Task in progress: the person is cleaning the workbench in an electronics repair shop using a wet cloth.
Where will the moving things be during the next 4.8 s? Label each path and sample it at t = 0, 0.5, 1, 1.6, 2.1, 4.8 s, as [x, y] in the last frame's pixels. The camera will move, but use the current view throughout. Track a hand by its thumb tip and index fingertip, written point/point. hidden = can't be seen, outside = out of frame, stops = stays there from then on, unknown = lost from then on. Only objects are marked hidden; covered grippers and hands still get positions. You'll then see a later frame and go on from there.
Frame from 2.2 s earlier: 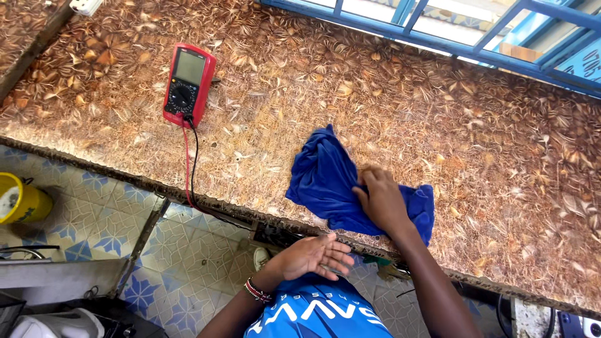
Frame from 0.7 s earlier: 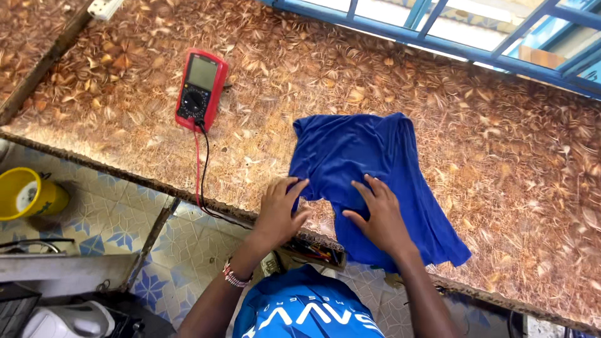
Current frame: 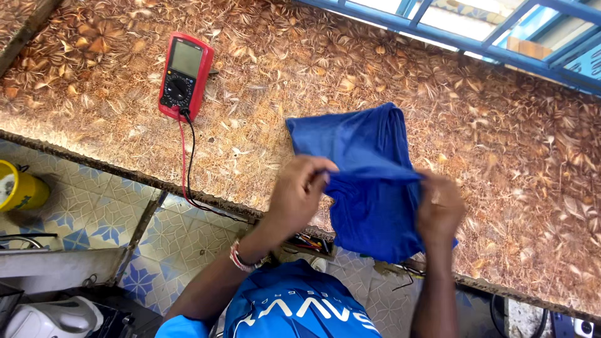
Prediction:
blue cloth: [366, 178] [378, 185] [375, 131] [332, 174] [463, 224] [487, 110]
left hand: [323, 174]/[334, 169] [300, 235]/[316, 242] [252, 201]/[263, 196] [251, 213]/[260, 221] unknown
right hand: [425, 177]/[419, 177] [369, 185]/[390, 161] [330, 100]/[367, 77] [310, 197]/[337, 165] [408, 209]/[444, 200] [562, 240]/[536, 237]

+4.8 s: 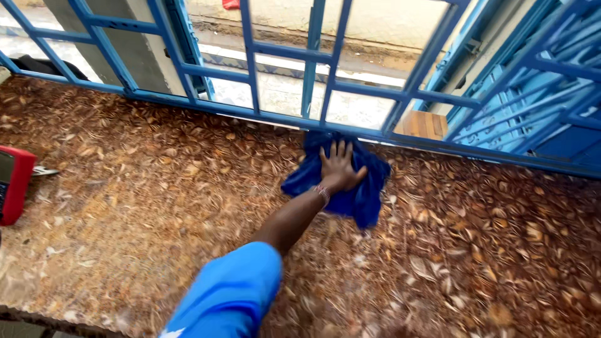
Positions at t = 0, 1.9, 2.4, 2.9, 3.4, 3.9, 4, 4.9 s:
blue cloth: [340, 178] [397, 176] [440, 211] [458, 296] outside [516, 210] [539, 210] outside
left hand: [367, 167]/[350, 142] [432, 164]/[398, 153] [468, 231]/[454, 202] [483, 326]/[460, 285] outside/[482, 312] [558, 209]/[522, 185] [588, 209]/[552, 183] outside

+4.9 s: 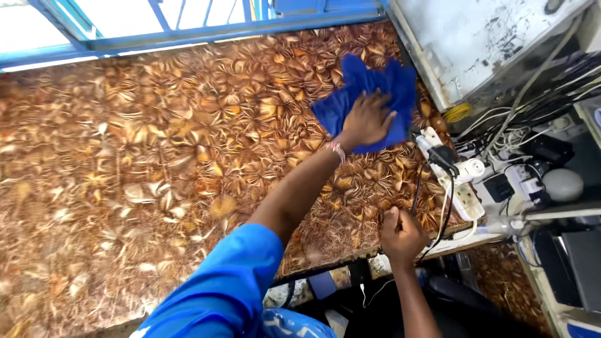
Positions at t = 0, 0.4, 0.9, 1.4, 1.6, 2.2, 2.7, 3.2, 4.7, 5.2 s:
blue cloth: [368, 105] [372, 121] [341, 158] [326, 200] [298, 205] [176, 178] [150, 270] [173, 275] [151, 282] [275, 223]
left hand: [394, 115]/[392, 105] [392, 132]/[386, 122] [358, 176]/[351, 145] [188, 276]/[187, 277] [78, 320]/outside [67, 328]/outside [59, 335]/outside outside/[82, 325] outside [153, 333]/[162, 318]
right hand: [401, 209]/[386, 213] [396, 209]/[389, 218] [389, 210]/[385, 221] [298, 202]/[327, 160] [260, 215]/[277, 169] [141, 199]/[134, 155] [139, 307]/[110, 273] [168, 311]/[100, 303] [156, 286]/[133, 261] [273, 224]/[281, 194]

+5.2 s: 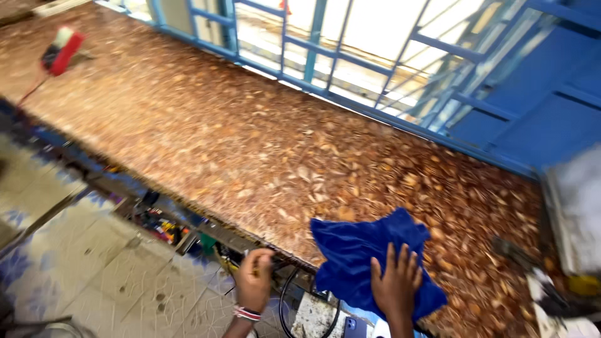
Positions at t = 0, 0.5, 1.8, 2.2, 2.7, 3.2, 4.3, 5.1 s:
blue cloth: [374, 263] [375, 261] [494, 243] [495, 210] [505, 205] [473, 241] [526, 313] [512, 337]
white power strip with plugs and adapter: [554, 305] [554, 305] [581, 333] [588, 330] [597, 336] [578, 337] outside outside
left hand: [266, 260]/[273, 257] [417, 315]/[407, 261] [497, 268]/[521, 250] [526, 230]/[517, 207] [527, 230]/[519, 214] [489, 285]/[493, 257] outside/[564, 312] outside
right hand: [374, 262]/[391, 246] outside outside outside outside outside outside outside

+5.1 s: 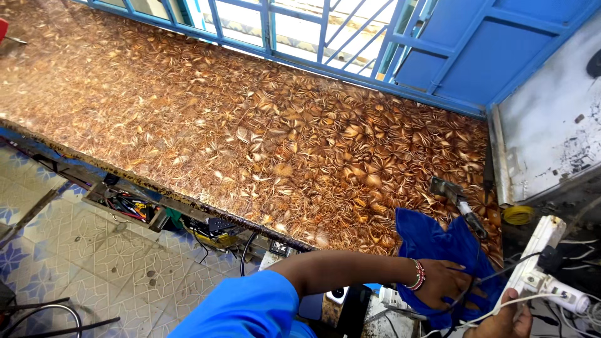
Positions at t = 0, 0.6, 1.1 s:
blue cloth: [446, 263] [335, 211] [312, 206]
white power strip with plugs and adapter: [531, 268] [467, 248] [445, 224]
left hand: [446, 308]/[476, 310] [343, 230]/[343, 202] [312, 214]/[313, 200]
right hand: [510, 290]/[518, 292] [468, 273]/[487, 273] unknown

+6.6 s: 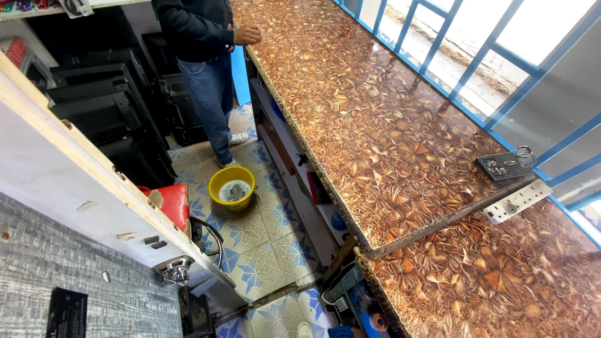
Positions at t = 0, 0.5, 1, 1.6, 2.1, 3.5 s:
blue cloth: hidden hidden [307, 306] [281, 312] [273, 313] [268, 306]

